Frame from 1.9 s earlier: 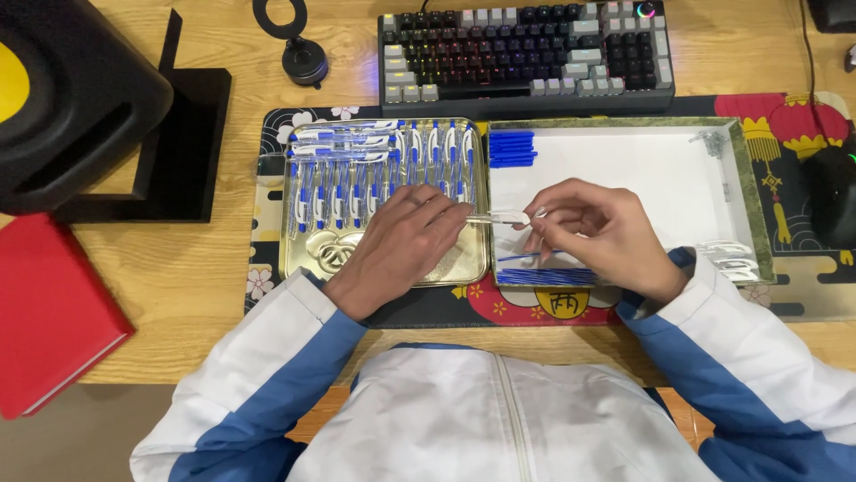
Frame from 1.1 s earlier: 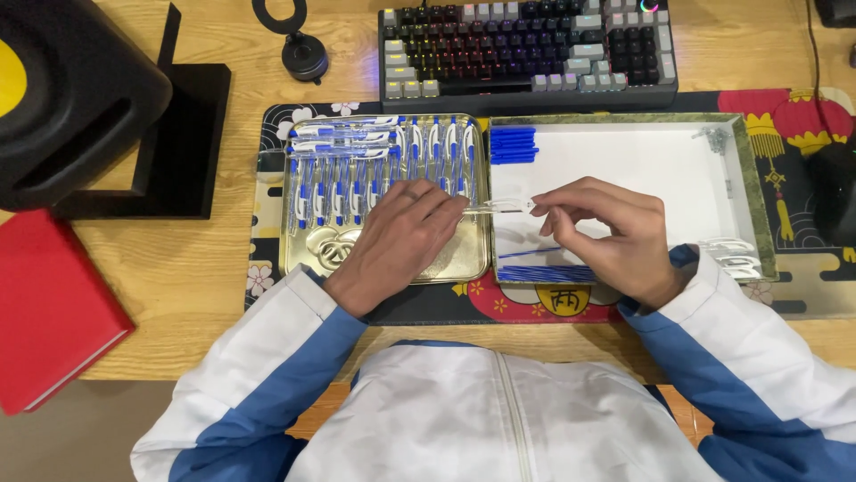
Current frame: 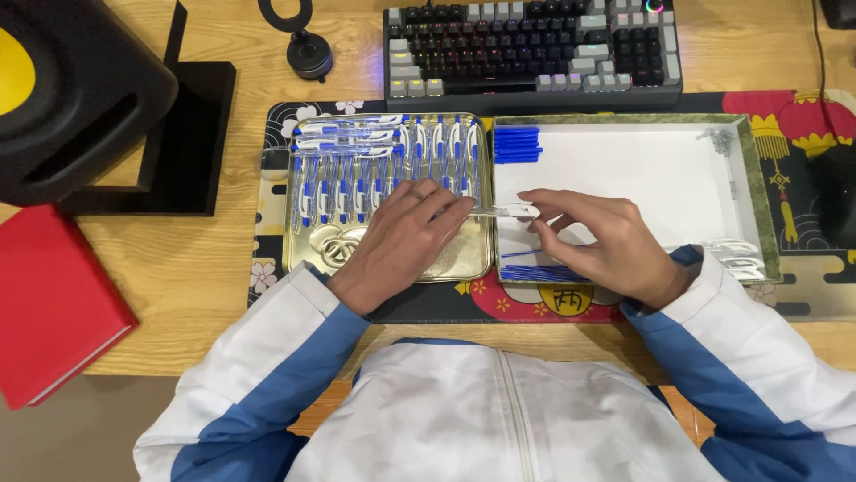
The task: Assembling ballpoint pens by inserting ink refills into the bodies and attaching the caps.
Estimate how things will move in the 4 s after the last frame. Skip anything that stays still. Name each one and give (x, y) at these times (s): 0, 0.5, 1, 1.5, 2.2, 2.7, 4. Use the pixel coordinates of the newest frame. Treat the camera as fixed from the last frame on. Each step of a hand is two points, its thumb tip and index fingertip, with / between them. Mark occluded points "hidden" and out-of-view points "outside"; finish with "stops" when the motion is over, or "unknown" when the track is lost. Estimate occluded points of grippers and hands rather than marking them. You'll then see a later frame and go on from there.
thin blue ink refill: hidden hidden (524, 259) (552, 212) (629, 175) (601, 185) hidden
right hand: (539, 230)/(525, 201) (536, 277)/(531, 256) (529, 264)/(527, 260) (559, 223)/(550, 220) (652, 168)/(632, 172) (619, 181)/(604, 180) (527, 243)/(512, 238)

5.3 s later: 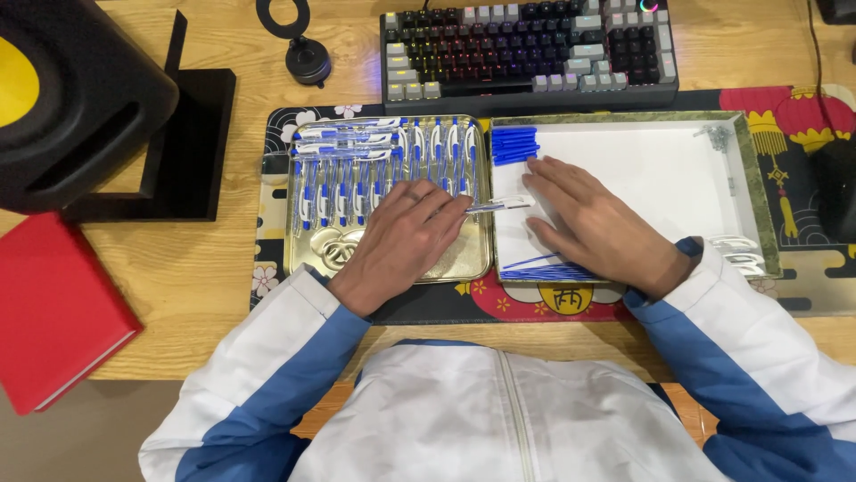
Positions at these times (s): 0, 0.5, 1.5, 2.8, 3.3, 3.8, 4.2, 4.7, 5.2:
blue pen plunger cap: (514, 161) (517, 170) (511, 168) (515, 185) (540, 215) (554, 209) (567, 197) (566, 199) (560, 202)
right hand: (525, 224)/(522, 180) (527, 223)/(520, 179) (524, 228)/(516, 192) (529, 221)/(518, 187) (536, 224)/(541, 210) (540, 212)/(531, 199) (559, 203)/(542, 187) (553, 206)/(541, 194) (552, 207)/(539, 200)

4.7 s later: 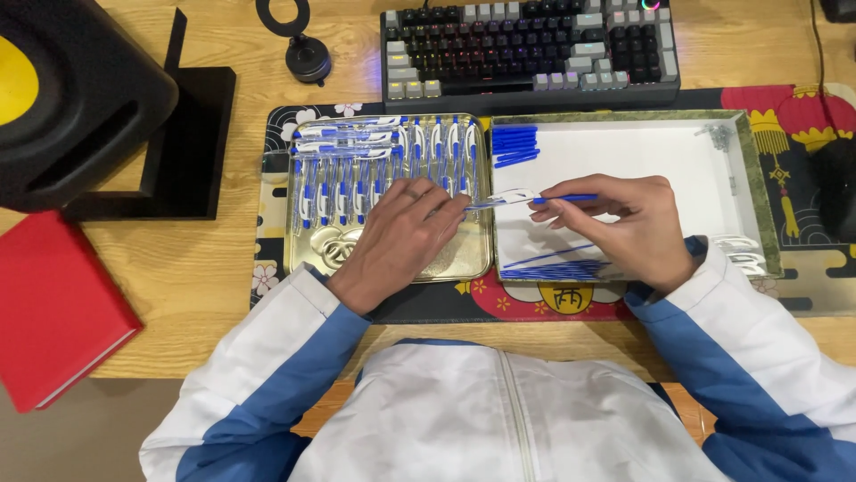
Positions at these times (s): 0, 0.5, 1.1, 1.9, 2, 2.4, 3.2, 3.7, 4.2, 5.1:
clear pen body with white clip: (491, 202) (489, 205) (488, 206) (488, 207) (488, 206) (489, 206) (492, 224) (491, 210) (496, 224) (491, 208)
blue pen plunger cap: (567, 198) (561, 201) (566, 196) (566, 202) (567, 199) (565, 200) (556, 239) (551, 212) stops
right hand: (554, 205)/(542, 193) (552, 206)/(539, 199) (553, 194)/(544, 200) (547, 207)/(542, 202) (547, 204)/(543, 201) (544, 207)/(538, 201) (570, 245)/(504, 222) (573, 214)/(531, 190) (554, 241)/(505, 212) (560, 219)/(531, 199)

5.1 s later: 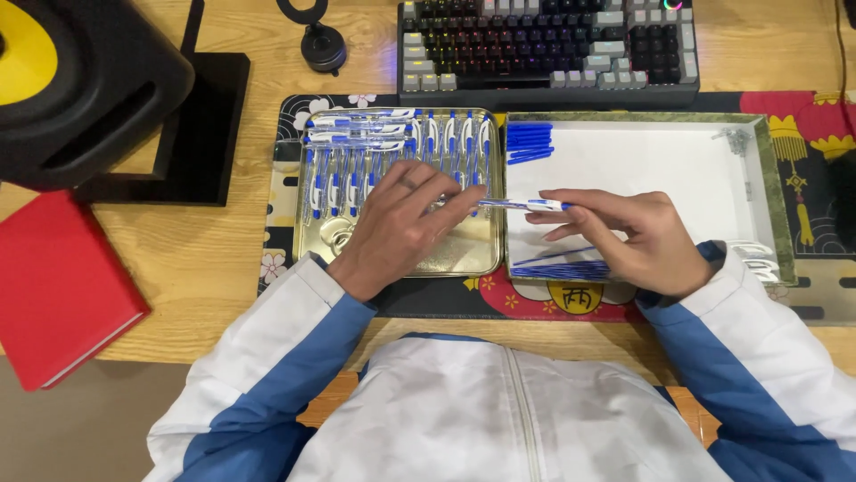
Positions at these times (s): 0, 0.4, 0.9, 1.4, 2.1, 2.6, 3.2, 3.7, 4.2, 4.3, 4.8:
clear pen body with white clip: (506, 204) (501, 193) (493, 187) (499, 200) (508, 219) (515, 226) (519, 228) (501, 212) (490, 227) (487, 225) (484, 211)
blue pen plunger cap: (567, 206) (567, 193) (566, 186) hidden hidden hidden hidden hidden hidden hidden hidden
left hand: (474, 204)/(483, 193) (462, 187)/(475, 181) (462, 184)/(468, 177) (466, 195)/(475, 187) (472, 205)/(482, 196) (486, 222)/(498, 210) (499, 235)/(512, 213) (485, 223)/(504, 202) (489, 236)/(489, 220) (490, 239)/(490, 219) outside
right hand: (576, 217)/(547, 196) (588, 197)/(571, 189) (598, 190)/(583, 182) (570, 213)/(553, 200) (562, 242)/(537, 220) (550, 244)/(530, 224) (550, 242)/(530, 219) (541, 248)/(526, 203) (535, 251)/(516, 243) (537, 246)/(521, 238) (543, 232)/(524, 224)

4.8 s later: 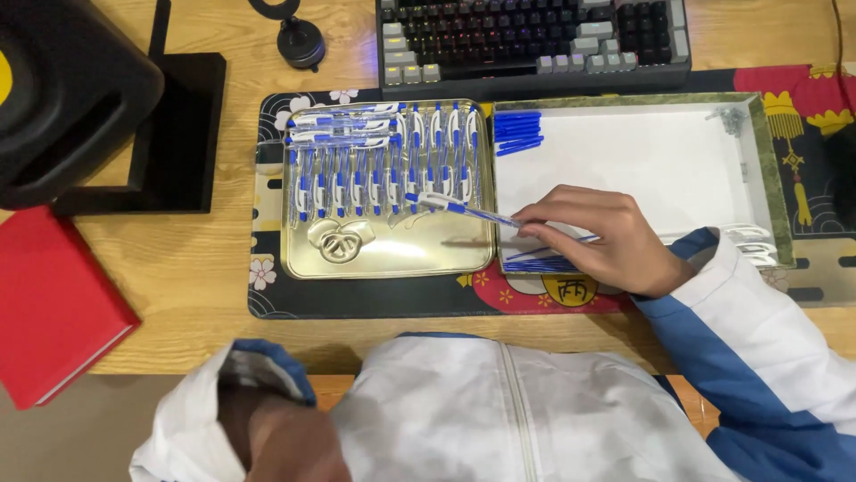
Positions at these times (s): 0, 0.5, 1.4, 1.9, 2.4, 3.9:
clear pen body with white clip: (468, 210) (462, 206) (460, 206) (458, 206) (461, 209) (342, 146)
left hand: outside outside (331, 285)/(348, 279) outside/(426, 446) outside/(495, 465) (329, 152)/(330, 139)

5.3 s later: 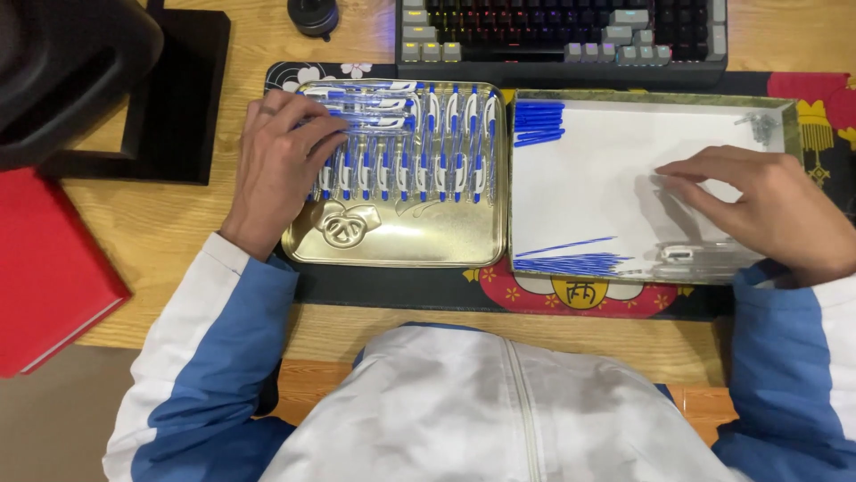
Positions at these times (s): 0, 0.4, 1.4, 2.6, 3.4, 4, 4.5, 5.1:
clear pen body with white clip: hidden hidden (706, 251) (706, 245) (710, 201) (733, 196) (751, 194) (771, 185)
left hand: (349, 136)/(344, 120) (385, 141)/(370, 126) (489, 215)/(475, 218) (495, 229)/(478, 229) (492, 229)/(477, 231) stops
right hand: (673, 186)/(667, 173) (712, 208)/(706, 181) (692, 235)/(685, 224) (684, 247)/(682, 233) (704, 202)/(707, 185) (696, 221)/(688, 196) (718, 216)/(711, 201) (763, 197)/(790, 214)

